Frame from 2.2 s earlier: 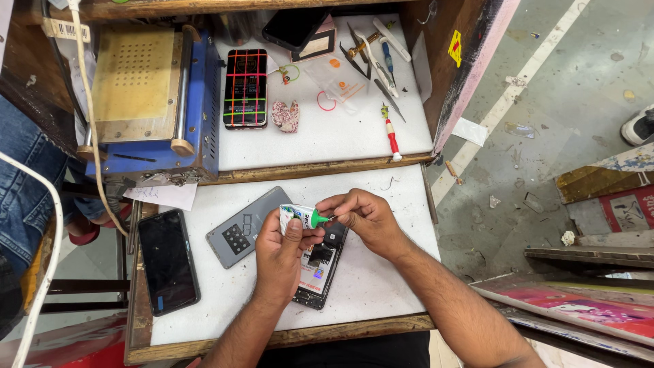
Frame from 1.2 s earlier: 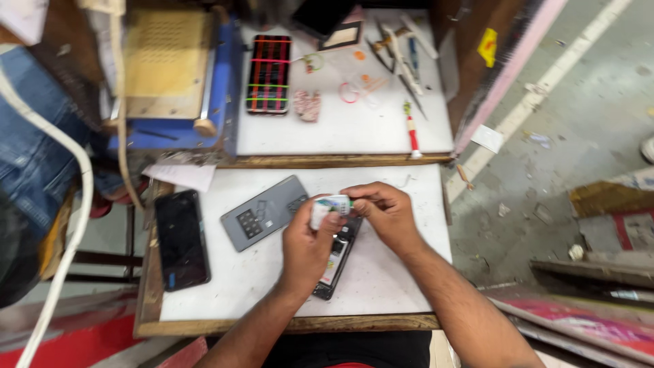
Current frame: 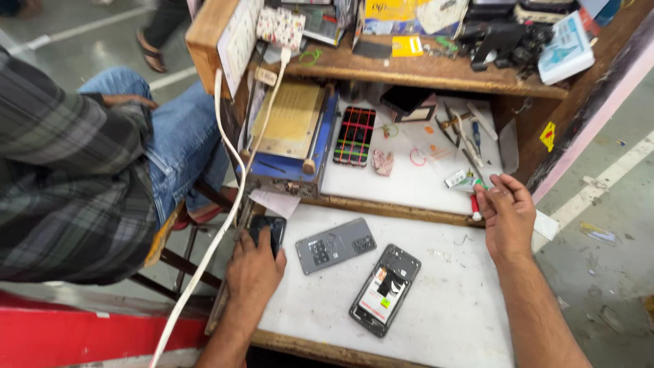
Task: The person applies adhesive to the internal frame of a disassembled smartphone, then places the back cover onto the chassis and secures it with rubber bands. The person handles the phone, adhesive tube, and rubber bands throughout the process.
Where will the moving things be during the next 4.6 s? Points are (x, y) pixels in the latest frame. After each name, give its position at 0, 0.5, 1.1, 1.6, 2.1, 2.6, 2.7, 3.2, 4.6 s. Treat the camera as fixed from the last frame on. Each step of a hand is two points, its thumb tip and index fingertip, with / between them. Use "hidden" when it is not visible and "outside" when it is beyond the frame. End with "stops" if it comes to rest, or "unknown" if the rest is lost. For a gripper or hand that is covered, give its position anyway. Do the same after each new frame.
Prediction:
gray phone back cover: (335, 245) (335, 245) (340, 244) (340, 243) (336, 246) (342, 248) (343, 251) (369, 234) (420, 221)
left hand: (282, 251)/(265, 229) (300, 252)/(291, 255) (323, 255)/(308, 252) (324, 256)/(322, 241) (309, 250)/(312, 231) (325, 285)/(328, 232) (321, 280)/(324, 234) (349, 253)/(350, 238) (235, 236)/(248, 231)
right hand: (494, 190)/(502, 178) (476, 200)/(474, 188) (408, 227)/(402, 217) (405, 228)/(398, 220) (407, 228)/(399, 219) (407, 232)/(399, 223) (406, 232)/(397, 224) (390, 249)/(383, 244) (416, 237)/(410, 236)

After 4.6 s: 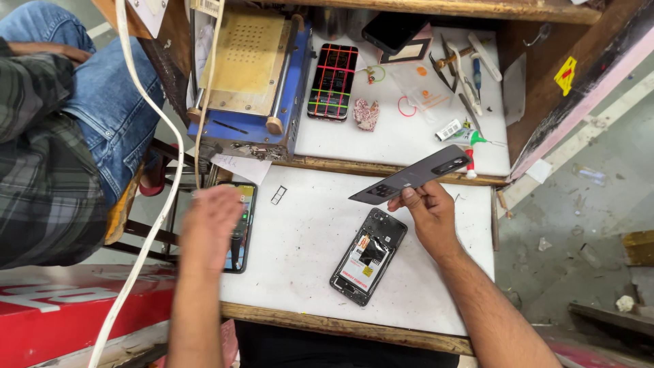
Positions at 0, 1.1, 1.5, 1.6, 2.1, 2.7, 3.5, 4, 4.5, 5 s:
gray phone back cover: (411, 176) (383, 176) (380, 171) (390, 169) (372, 180) (342, 211) (249, 242) (260, 240) (314, 261) (370, 267)
disassembled smartphone chassis: (369, 256) (369, 256) (369, 256) (369, 256) (369, 256) (369, 256) (370, 258) (359, 257) (378, 245) (378, 245)
left hand: (209, 198)/(223, 191) (346, 202)/(344, 202) (353, 198)/(346, 188) (366, 194)/(355, 195) (358, 168)/(366, 149) (336, 219)/(349, 185) (231, 250)/(263, 211) (236, 247)/(267, 209) (325, 291)/(307, 247) (373, 296)/(366, 262)
right hand: (406, 191)/(399, 190) (392, 194)/(384, 188) (387, 191)/(381, 187) (375, 201)/(370, 201) (364, 223)/(353, 226) (363, 237)/(370, 256) (382, 285)/(329, 254) (366, 285)/(326, 245) (403, 193)/(402, 180) (411, 180)/(418, 172)

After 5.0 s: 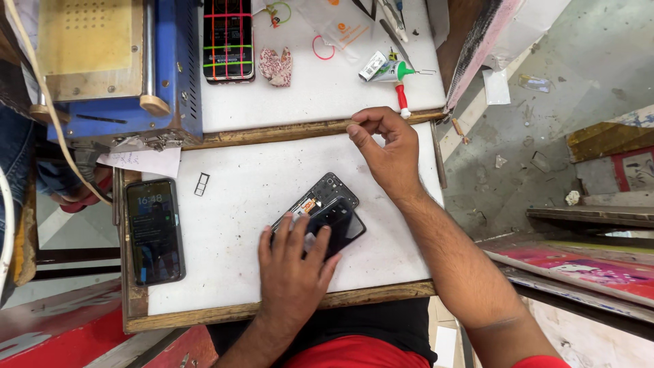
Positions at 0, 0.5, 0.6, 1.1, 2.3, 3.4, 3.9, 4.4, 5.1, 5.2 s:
gray phone back cover: (327, 231) (246, 220) (230, 237) (250, 223) (311, 210) (317, 210) (322, 207) (312, 212) (335, 220) (334, 222)
disassembled smartphone chassis: (315, 206) (315, 206) (315, 206) (301, 224) (315, 213) (317, 213) (323, 211) (306, 218) (320, 220) (318, 222)
left hand: (336, 259)/(321, 228) (263, 245)/(238, 211) (229, 250)/(228, 212) (250, 254)/(245, 218) (328, 237)/(309, 210) (334, 233)/(312, 204) (323, 210)/(304, 177) (329, 199)/(318, 185) (337, 206)/(333, 200) (338, 204)/(334, 197)
right hand: (350, 130)/(356, 119) (339, 141)/(337, 128) (331, 174)/(321, 139) (322, 240)/(281, 179) (324, 157)/(314, 137) (332, 197)/(326, 172) (335, 197)/(324, 164) (337, 177)/(330, 176) (353, 191)/(352, 191) (354, 188)/(354, 189)

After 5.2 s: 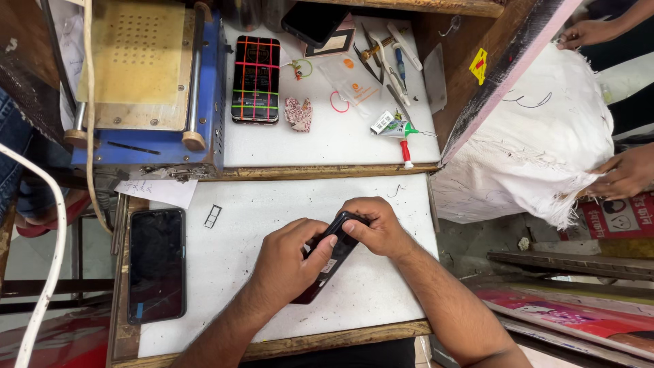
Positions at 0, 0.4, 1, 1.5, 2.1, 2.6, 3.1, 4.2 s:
gray phone back cover: (325, 258) (329, 251) (340, 240) (341, 205) (316, 228) (321, 225) (331, 258) (322, 209)
disassembled smartphone chassis: (325, 258) (329, 251) (340, 240) (341, 205) (316, 228) (321, 225) (331, 258) (322, 209)
left hand: (333, 240)/(328, 233) (336, 240)/(328, 237) (339, 245)/(331, 236) (315, 225)/(307, 205) (315, 236)/(301, 218) (312, 225)/(310, 232) (338, 251)/(322, 261) (319, 199)/(322, 203)
right hand: (345, 225)/(343, 226) (343, 231)/(339, 229) (356, 216)/(351, 218) (377, 200)/(371, 188) (340, 231)/(334, 217) (343, 214)/(323, 211) (350, 227)/(342, 221) (406, 138)/(397, 157)

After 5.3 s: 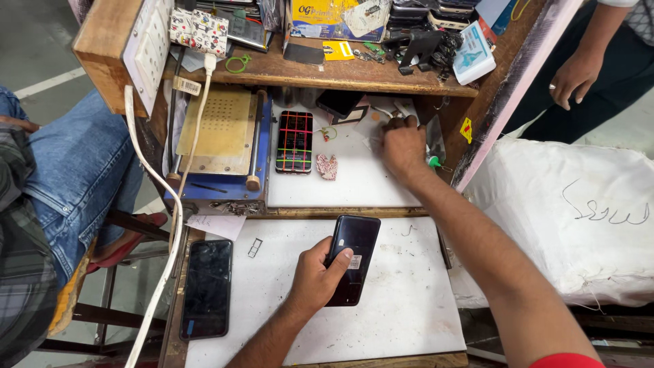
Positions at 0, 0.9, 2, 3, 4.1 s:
black phone screen panel: (339, 102) (401, 116) (402, 121) stops
right hand: (378, 148)/(386, 141) (413, 137)/(410, 131) (351, 113)/(358, 104) (333, 81)/(339, 69) (359, 116)/(358, 111)

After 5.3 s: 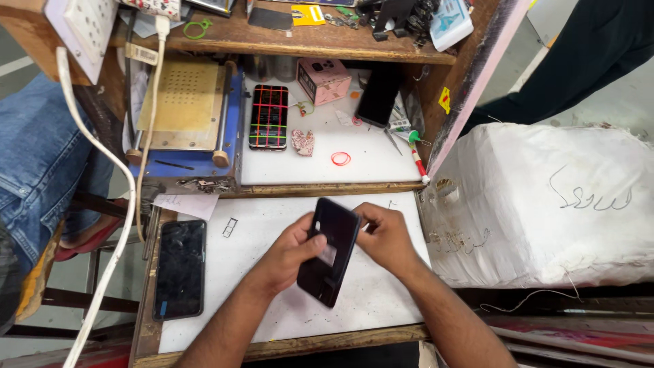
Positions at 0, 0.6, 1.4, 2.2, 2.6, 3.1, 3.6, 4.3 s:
gray phone back cover: (328, 251) (325, 274) (315, 235) hidden hidden hidden hidden hidden
disassembled smartphone chassis: (328, 251) (325, 274) (315, 235) (338, 254) (312, 238) (299, 229) (304, 228) (279, 224)
orange rubber band: hidden (350, 246) (343, 238) (339, 240) (328, 227) (307, 213) (298, 217) (277, 223)
left hand: (323, 239)/(335, 221) (331, 264)/(345, 252) (308, 230)/(309, 217) (335, 252)/(321, 218) (308, 231)/(304, 223) (301, 230)/(293, 214) (320, 243)/(291, 187) (310, 231)/(250, 199)
right hand: (346, 225)/(349, 221) (386, 258)/(369, 255) (349, 257)/(358, 265) (332, 281)/(337, 241) (347, 274)/(371, 271) (301, 278)/(313, 252) (326, 278)/(335, 263) (319, 275)/(321, 248)

